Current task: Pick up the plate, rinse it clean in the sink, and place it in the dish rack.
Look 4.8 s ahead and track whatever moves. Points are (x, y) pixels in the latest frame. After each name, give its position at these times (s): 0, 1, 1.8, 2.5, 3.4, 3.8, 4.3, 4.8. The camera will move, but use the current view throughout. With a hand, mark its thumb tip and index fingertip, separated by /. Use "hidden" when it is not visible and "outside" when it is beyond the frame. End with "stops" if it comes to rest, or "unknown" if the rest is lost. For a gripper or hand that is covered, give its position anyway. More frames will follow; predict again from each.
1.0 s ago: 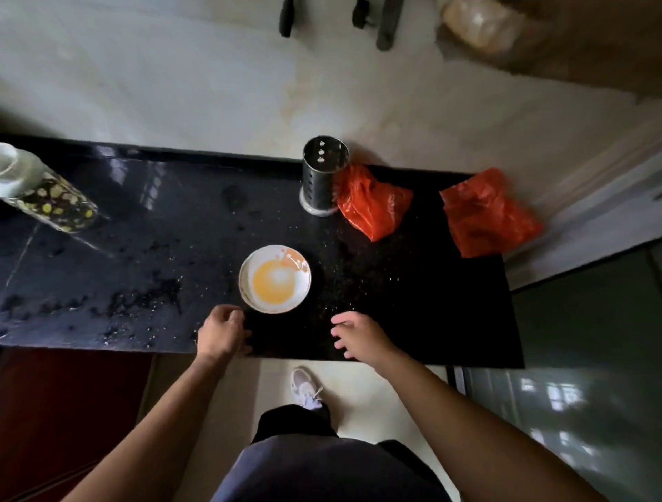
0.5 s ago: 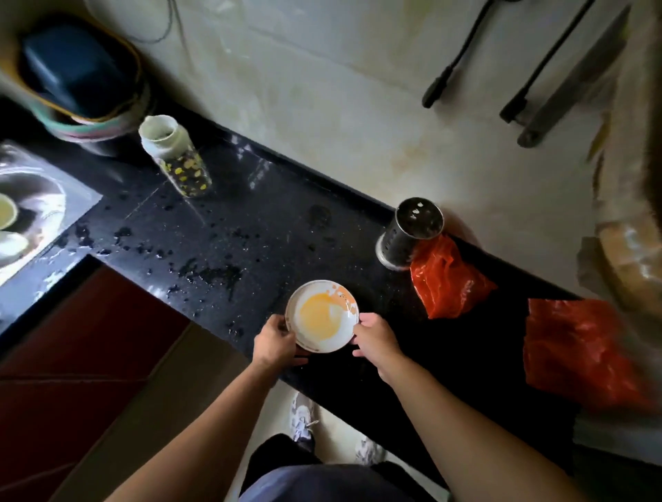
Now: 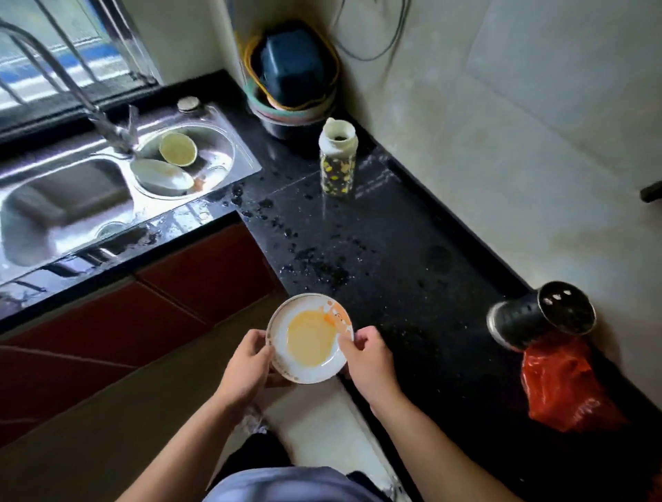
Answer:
white plate with orange floral pattern: (309, 337) (45, 209) (52, 190) (52, 190) (42, 193) (42, 197) (38, 198) (54, 195)
left hand: (271, 347)/(276, 344) (32, 213)/(38, 214) (41, 198)/(41, 198) (40, 197)/(41, 199) (30, 198)/(34, 199) (29, 205)/(29, 201) (20, 203)/(28, 202) (31, 204)/(42, 204)
right hand: (341, 336)/(349, 344) (62, 174)/(83, 186) (112, 124)/(141, 129) (73, 137)/(68, 140) (33, 172)/(28, 177) (48, 182)/(39, 184) (48, 184)/(42, 188) (88, 156)/(79, 157)

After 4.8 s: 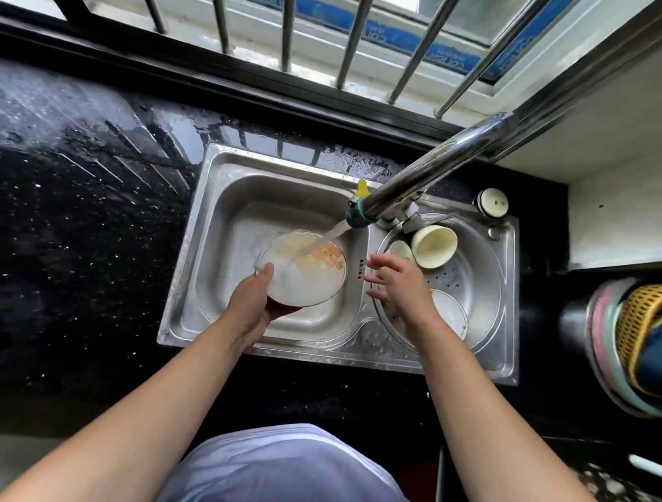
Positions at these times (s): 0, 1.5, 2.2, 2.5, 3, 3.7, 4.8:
white plate with orange floral pattern: (302, 269) (301, 280) (311, 264) (314, 275) (442, 311) (496, 298) (475, 280)
left hand: (272, 266)/(283, 272) (282, 297)/(282, 276) (277, 260)/(287, 266) (281, 272)/(294, 269) (396, 277)/(409, 299) (434, 322)/(431, 309) (388, 371)/(394, 363)
right hand: (381, 275)/(369, 259) (409, 249)/(415, 222) (323, 266)/(323, 268) (335, 277)/(328, 277) (466, 337)/(464, 322) (531, 303)/(527, 304) (504, 286)/(506, 278)

